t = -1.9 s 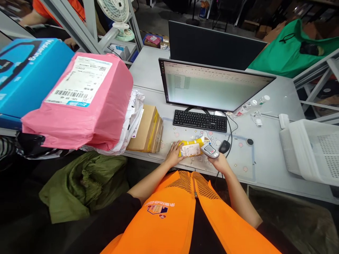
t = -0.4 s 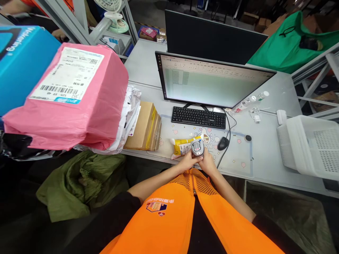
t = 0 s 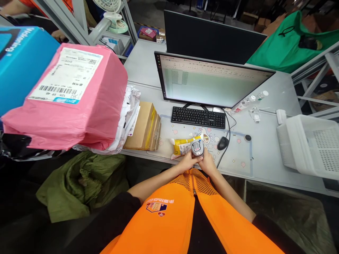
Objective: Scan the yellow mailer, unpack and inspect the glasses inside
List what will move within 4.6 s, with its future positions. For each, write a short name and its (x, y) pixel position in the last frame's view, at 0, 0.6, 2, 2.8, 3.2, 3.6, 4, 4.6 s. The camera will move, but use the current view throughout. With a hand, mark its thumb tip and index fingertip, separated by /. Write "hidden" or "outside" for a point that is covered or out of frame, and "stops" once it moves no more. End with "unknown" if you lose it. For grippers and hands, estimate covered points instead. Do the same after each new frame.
yellow padded mailer: (184, 146) (184, 146) (184, 146) (184, 146) (187, 146) (190, 143) (190, 142) (184, 147)
gray barcode scanner: (197, 147) (194, 154) (193, 154) (193, 154) (209, 145) (205, 151) (200, 149) (211, 139)
left hand: (205, 159)/(201, 150) (178, 136)/(190, 138) (178, 135)/(191, 137) (178, 135)/(189, 137) (176, 146)/(173, 145) (180, 140)/(178, 139) (180, 139)/(178, 139) (172, 144)/(170, 145)
right hand: (197, 157)/(198, 150) (194, 163)/(192, 157) (192, 163)/(188, 154) (192, 163)/(189, 155) (206, 152)/(207, 149) (205, 160)/(208, 155) (201, 159)/(205, 153) (208, 147)/(216, 140)

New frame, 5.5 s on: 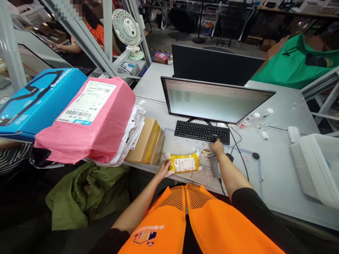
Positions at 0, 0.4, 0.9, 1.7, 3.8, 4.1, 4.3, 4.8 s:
yellow padded mailer: (184, 164) (184, 164) (185, 164) (186, 164) (193, 158) (194, 160) (188, 161) (186, 160)
yellow and black utility knife: hidden hidden hidden hidden outside (314, 164) (282, 149) (206, 145)
black pen: hidden hidden hidden hidden hidden hidden (269, 152) (199, 146)
black computer mouse: (229, 157) (229, 157) (229, 158) (229, 159) (235, 162) stops
left hand: (173, 159)/(171, 161) (173, 160)/(171, 161) (177, 162)/(172, 161) (178, 178)/(183, 174) (187, 167)/(182, 168) (191, 168)/(185, 168) (184, 169)/(180, 167) (181, 174)/(180, 162)
right hand: (209, 142)/(214, 141) (207, 143)/(212, 141) (219, 147)/(222, 144) (226, 163)/(236, 159) (327, 171)/(328, 175) unknown

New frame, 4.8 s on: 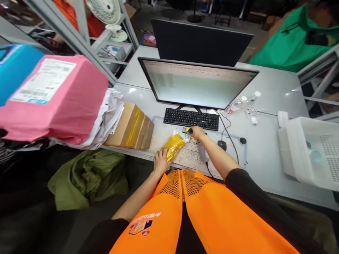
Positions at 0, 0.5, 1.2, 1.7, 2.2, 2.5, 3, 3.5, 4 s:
yellow padded mailer: (173, 146) (171, 149) (176, 161) (178, 167) (173, 154) (174, 153) (175, 157) (164, 150) (161, 146)
yellow and black utility knife: (190, 131) (181, 156) (173, 162) (207, 143) (210, 152) (212, 159) stops
black glasses case: hidden hidden hidden (176, 168) (172, 155) (174, 156) (182, 155) (191, 154) (186, 158)
left hand: (169, 159)/(168, 148) (163, 158)/(165, 148) (167, 161)/(169, 163) (168, 161)/(172, 162) (163, 150)/(165, 151) (164, 152)/(168, 153) (172, 159)/(171, 156) (157, 144)/(159, 148) (174, 152)/(178, 146)
right hand: (187, 132)/(191, 131) (182, 158)/(185, 155) (178, 162)/(181, 158) (208, 144)/(212, 142) unknown

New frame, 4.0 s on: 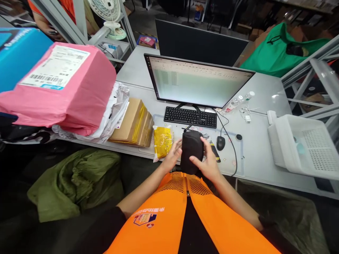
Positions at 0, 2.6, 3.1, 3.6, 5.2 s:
black glasses case: (192, 152) hidden hidden (203, 178) (187, 148)

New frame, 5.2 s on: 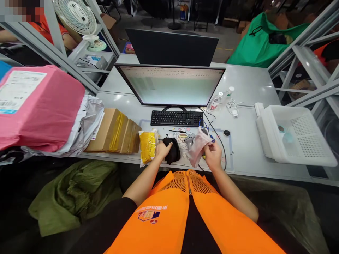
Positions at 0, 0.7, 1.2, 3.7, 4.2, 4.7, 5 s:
black glasses case: (171, 150) (167, 144) (167, 144) (167, 144) (167, 144) hidden hidden
dark glasses with blue trim: (201, 143) (191, 151) (187, 149) (193, 137) (194, 142) (197, 142) (198, 142)
clear plastic sleeve: (198, 149) (188, 150) (184, 151) (168, 150) (178, 154) (180, 155) (181, 155)
left hand: (172, 142)/(166, 141) (184, 151)/(182, 148) (184, 155)/(185, 148) (177, 149)/(173, 135) (185, 143)/(185, 142) (184, 140)/(182, 140) (185, 140)/(183, 141)
right hand: (204, 142)/(203, 142) (194, 150)/(196, 151) (194, 155)/(197, 153) (212, 138)/(209, 135) (216, 145)/(212, 139) (215, 151)/(214, 142) (211, 153)/(215, 143)

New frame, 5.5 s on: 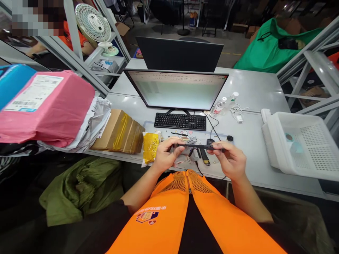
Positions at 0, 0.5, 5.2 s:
dark glasses with blue trim: (195, 147) (194, 145) (98, 130)
left hand: (185, 147)/(184, 146) (186, 150)/(184, 145) (118, 169)/(123, 168)
right hand: (214, 153)/(213, 148) (214, 150)/(213, 145) (80, 110)/(113, 108)

